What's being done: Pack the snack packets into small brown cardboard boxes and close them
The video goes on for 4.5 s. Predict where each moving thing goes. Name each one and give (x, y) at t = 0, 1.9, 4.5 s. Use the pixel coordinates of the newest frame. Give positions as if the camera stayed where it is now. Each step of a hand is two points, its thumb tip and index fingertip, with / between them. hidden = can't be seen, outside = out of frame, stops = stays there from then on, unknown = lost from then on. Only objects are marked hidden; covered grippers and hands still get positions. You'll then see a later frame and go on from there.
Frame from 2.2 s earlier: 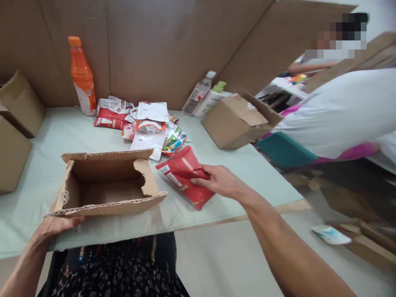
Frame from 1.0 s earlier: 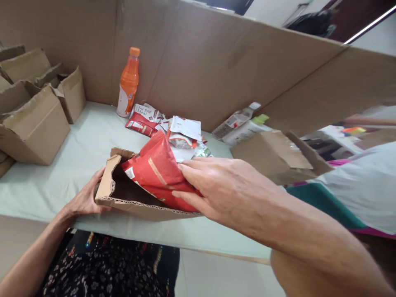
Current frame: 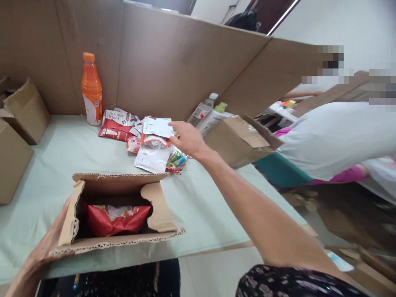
small brown cardboard box: (118, 214) (127, 241) (122, 215)
white Super Meal pouch: (158, 127) (125, 149) (109, 194)
left hand: (81, 244)/(74, 192) (105, 189)/(104, 189) (109, 222)/(99, 226)
right hand: (172, 137)/(165, 129) (170, 187)/(166, 154) (122, 197)/(124, 199)

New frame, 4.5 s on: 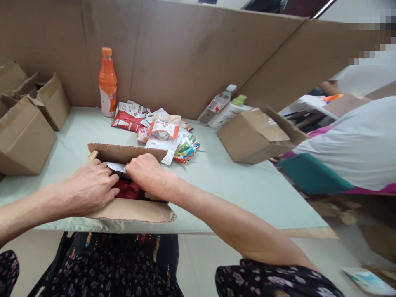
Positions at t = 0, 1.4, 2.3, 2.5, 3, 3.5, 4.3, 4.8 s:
small brown cardboard box: (129, 185) (120, 190) (123, 188) (121, 190) (123, 188) (124, 186) (122, 188) (120, 192)
white Super Meal pouch: (119, 169) (130, 174) stops
white Super Meal pouch: (158, 116) (158, 116) (158, 116) (158, 116) (161, 115) (159, 114) (167, 113) (177, 137)
white pouch with brown square: (162, 148) (162, 148) (162, 140) (164, 140) (169, 136) stops
left hand: (118, 189)/(110, 192) (113, 179)/(121, 179) (114, 178)/(124, 177) (114, 179)/(125, 177) (114, 180)/(124, 177) (114, 179)/(124, 177) (111, 182)/(122, 179) (113, 182)/(122, 179)
right hand: (130, 173)/(131, 176) (177, 137)/(173, 129) (167, 135)/(169, 128) (170, 138)/(172, 132) (171, 123)/(173, 121) (165, 115)/(167, 115) (168, 109)/(168, 112) (191, 146)/(186, 147)

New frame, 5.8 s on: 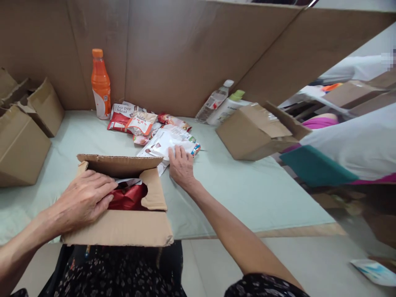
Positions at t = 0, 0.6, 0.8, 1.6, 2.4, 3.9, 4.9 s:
white Super Meal pouch: (166, 145) (184, 134) (218, 116) (140, 137) (121, 166) (116, 175) (116, 175)
left hand: (112, 192)/(117, 189) (112, 192)/(117, 189) (112, 193)/(117, 189) (114, 194)/(117, 193) (111, 189)/(114, 185) (113, 188)/(113, 186) (82, 191)/(90, 181)
right hand: (172, 160)/(169, 149) (190, 151)/(187, 143) (202, 154)/(205, 141) (160, 172)/(153, 158) (147, 171)/(142, 169) (149, 189)/(148, 197) (139, 198)/(148, 197)

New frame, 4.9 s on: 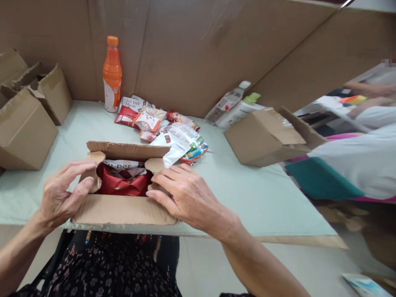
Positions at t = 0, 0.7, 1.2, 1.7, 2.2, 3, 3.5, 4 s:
small brown cardboard box: (125, 183) (127, 180) (129, 175) (129, 176) (127, 178) (169, 197) (317, 197) (313, 179)
left hand: (90, 177)/(99, 168) (81, 206)/(94, 180) (97, 173)/(101, 160) (96, 173)/(102, 166) (93, 173)/(100, 167) (134, 192)/(142, 174) (147, 213)/(160, 204) (147, 208)/(160, 203)
right hand: (147, 189)/(154, 190) (161, 171)/(148, 168) (165, 172)/(151, 160) (149, 210)/(149, 170) (149, 203)/(150, 172) (203, 228)/(206, 196) (346, 217)/(374, 213) (355, 206)/outside

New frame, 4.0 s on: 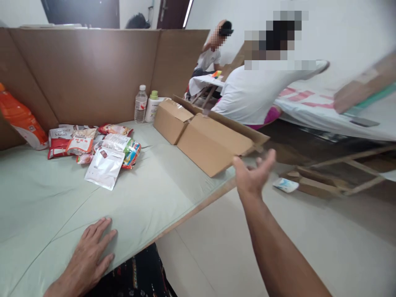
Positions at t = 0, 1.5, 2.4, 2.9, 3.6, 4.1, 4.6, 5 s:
brown cardboard box with barcode: hidden outside outside (21, 243) (47, 226) (50, 225) (61, 217) (62, 215)
white pouch with brown square: hidden hidden (28, 229) (43, 229) (70, 217) (70, 217) (67, 217) (69, 214)
left hand: (106, 247)/(117, 232) outside outside outside (14, 266)/(19, 263) (22, 260)/(26, 257) (34, 254)/(35, 250) (37, 251)/(35, 248)
right hand: (234, 158)/(266, 146) (116, 224)/(111, 218) (117, 226)/(111, 212) (100, 234)/(96, 210) (124, 211)/(118, 208) (73, 206)/(65, 197) (80, 211)/(79, 199) (80, 210)/(83, 201)

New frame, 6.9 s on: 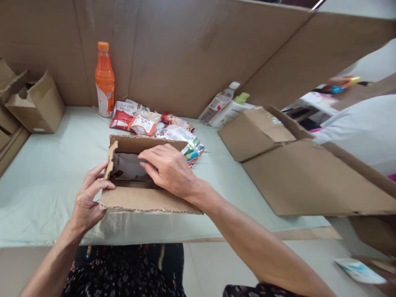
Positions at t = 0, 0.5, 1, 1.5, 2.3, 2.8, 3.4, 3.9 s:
white pouch with brown square: (172, 134) (172, 134) (172, 134) (172, 134) (172, 134) (170, 142) (170, 145) hidden
brown cardboard box with barcode: (147, 176) (143, 174) (132, 176) (119, 180) (122, 179) (126, 181) stops
left hand: (115, 191)/(115, 189) (104, 196)/(108, 194) (93, 195)/(93, 192) (82, 196)/(83, 193) (88, 194)/(87, 189) (99, 200)/(91, 185) (103, 197)/(95, 182) (100, 201)/(93, 185)
right hand: (144, 161)/(140, 162) (180, 163)/(175, 157) (164, 180)/(166, 157) (151, 181)/(146, 158) (163, 149)/(160, 149) (153, 150)/(153, 140) (142, 141)/(142, 131) unknown

